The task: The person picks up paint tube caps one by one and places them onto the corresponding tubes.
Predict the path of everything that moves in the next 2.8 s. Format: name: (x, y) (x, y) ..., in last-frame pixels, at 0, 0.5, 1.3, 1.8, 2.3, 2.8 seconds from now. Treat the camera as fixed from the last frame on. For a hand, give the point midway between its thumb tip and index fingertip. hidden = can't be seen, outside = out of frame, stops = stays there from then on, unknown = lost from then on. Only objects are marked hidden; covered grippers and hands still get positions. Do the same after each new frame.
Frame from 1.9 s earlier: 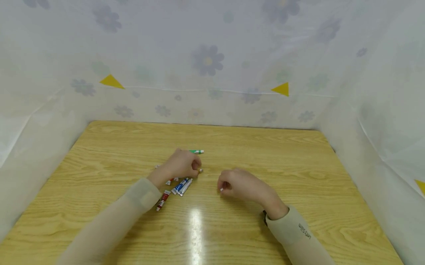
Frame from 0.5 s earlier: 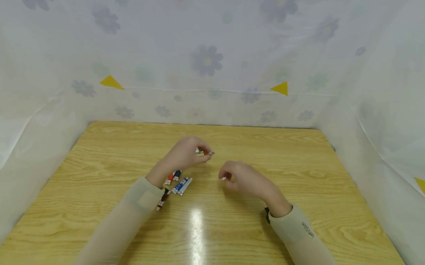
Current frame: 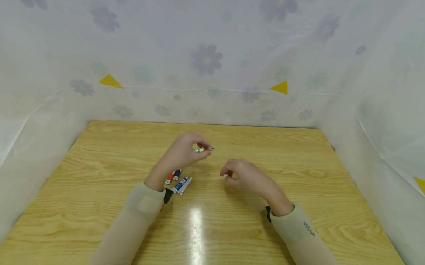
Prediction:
small white tube cap: (225, 175) (226, 175) (226, 171) (224, 172) (226, 163) (228, 155)
right hand: (225, 178) (226, 177) (226, 174) (226, 173) (227, 165) (229, 157)

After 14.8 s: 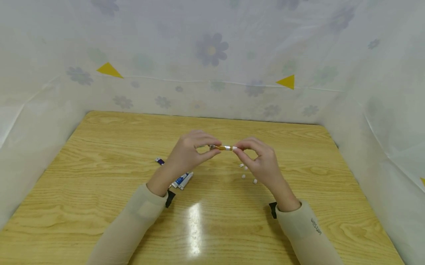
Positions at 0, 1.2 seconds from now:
ochre paint tube: (221, 148) (204, 141)
small white tube cap: (234, 148) (215, 142)
left hand: (223, 150) (205, 143)

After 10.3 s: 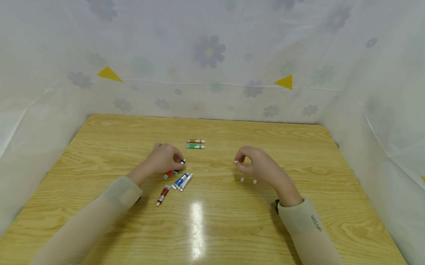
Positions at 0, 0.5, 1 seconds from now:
dark navy paint tube: (180, 166) (187, 161) (194, 152)
left hand: (186, 165) (192, 163) (200, 154)

